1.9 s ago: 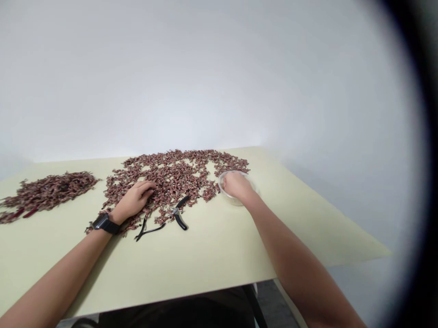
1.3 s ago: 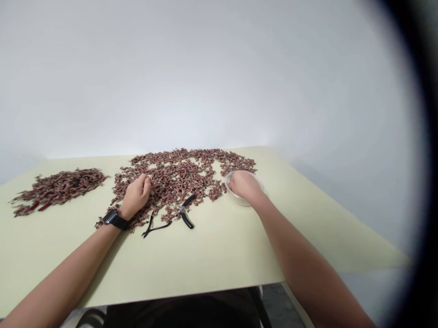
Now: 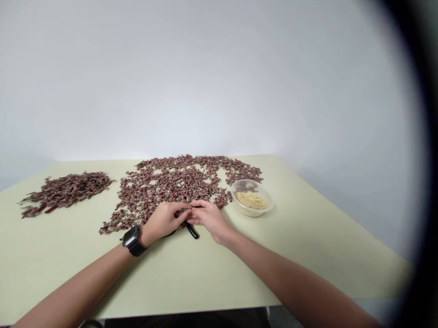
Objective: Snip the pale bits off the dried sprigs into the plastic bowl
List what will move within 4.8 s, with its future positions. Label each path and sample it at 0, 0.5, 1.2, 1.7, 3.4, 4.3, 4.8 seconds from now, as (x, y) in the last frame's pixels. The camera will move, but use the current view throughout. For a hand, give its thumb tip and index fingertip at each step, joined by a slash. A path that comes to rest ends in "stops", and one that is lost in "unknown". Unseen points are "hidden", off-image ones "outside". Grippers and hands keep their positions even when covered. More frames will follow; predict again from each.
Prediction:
left hand: (189, 212)/(194, 212) (188, 207)/(186, 213) (190, 162)/(188, 161) (197, 161)/(196, 160) (134, 170)/(129, 175) (186, 215)/(191, 215) (188, 219)/(188, 224)

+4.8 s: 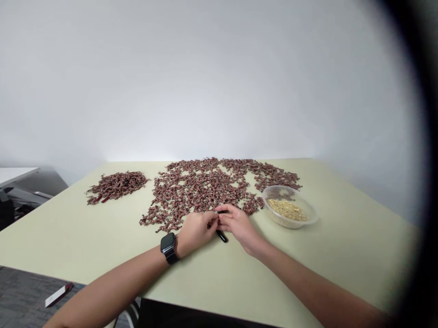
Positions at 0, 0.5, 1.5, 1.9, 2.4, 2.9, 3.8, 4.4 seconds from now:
small dark red dried sprig: (209, 224) (209, 221) (215, 214) (215, 213) (216, 213) (205, 207) (213, 210) (215, 211)
left hand: (217, 221)/(217, 226) (217, 218)/(218, 223) (216, 216)/(218, 217) (215, 216)/(218, 215) (216, 216)/(218, 216) (205, 206)/(211, 209) (214, 210)/(218, 208) (216, 212)/(215, 206)
right hand: (219, 217)/(217, 210) (217, 213)/(216, 211) (217, 213)/(217, 218) (217, 214)/(218, 218) (219, 217)/(220, 218) (221, 212)/(223, 213) (223, 207)/(223, 208) (218, 212)/(221, 213)

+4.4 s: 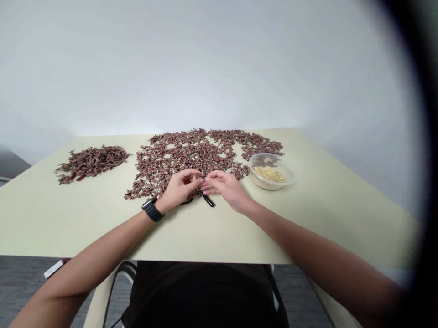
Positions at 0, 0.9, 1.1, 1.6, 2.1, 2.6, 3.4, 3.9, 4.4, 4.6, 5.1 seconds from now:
left hand: (203, 180)/(202, 176) (201, 177)/(201, 182) (201, 178)/(202, 184) (202, 193)/(204, 190) (206, 184)/(209, 190) (209, 182)/(208, 189) (209, 186)/(205, 191) (208, 187)/(204, 192) (209, 186)/(208, 196) (206, 183)/(206, 191) (203, 178)/(205, 193)

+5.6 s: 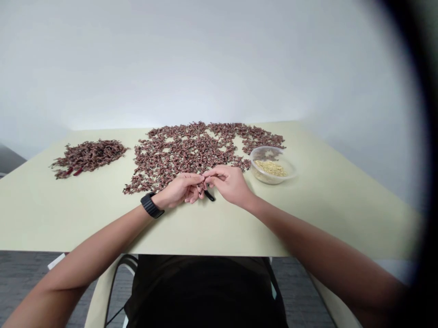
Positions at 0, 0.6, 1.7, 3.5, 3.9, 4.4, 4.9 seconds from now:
small dark red dried sprig: (205, 179) (206, 173) (201, 171) stops
left hand: (205, 178)/(206, 188) (209, 182)/(208, 170) (201, 176)/(203, 170) (201, 175)/(202, 173) (201, 175)/(202, 173) (201, 170)/(201, 173) (201, 170)/(201, 172)

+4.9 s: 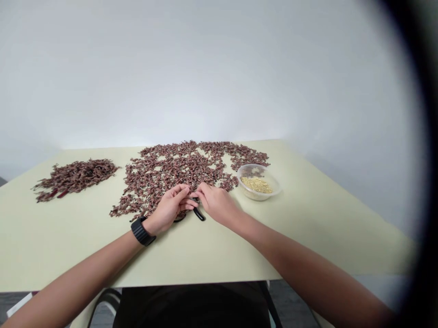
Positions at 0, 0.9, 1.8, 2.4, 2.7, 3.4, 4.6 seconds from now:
left hand: (191, 189)/(191, 190) (192, 189)/(191, 187) (191, 189)/(192, 190) (189, 187)/(190, 191) (191, 188)/(191, 189) (195, 192)/(195, 191) (193, 192)/(196, 199)

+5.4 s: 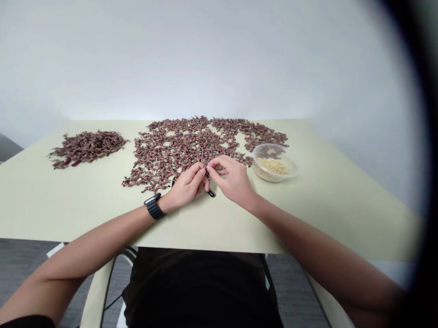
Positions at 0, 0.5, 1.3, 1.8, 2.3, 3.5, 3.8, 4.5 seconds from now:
left hand: (207, 170)/(208, 178) (205, 171)/(209, 181) (209, 173)/(213, 174) (209, 173)/(212, 179) (210, 175)/(216, 177) (212, 179)/(213, 187) (210, 180)/(212, 182) (210, 177)/(215, 181)
right hand: (211, 168)/(209, 170) (213, 171)/(208, 174) (210, 167)/(209, 171) (214, 168)/(212, 171) (212, 167)/(212, 171) (214, 173)/(215, 177) (210, 171)/(215, 177) (213, 170)/(213, 173)

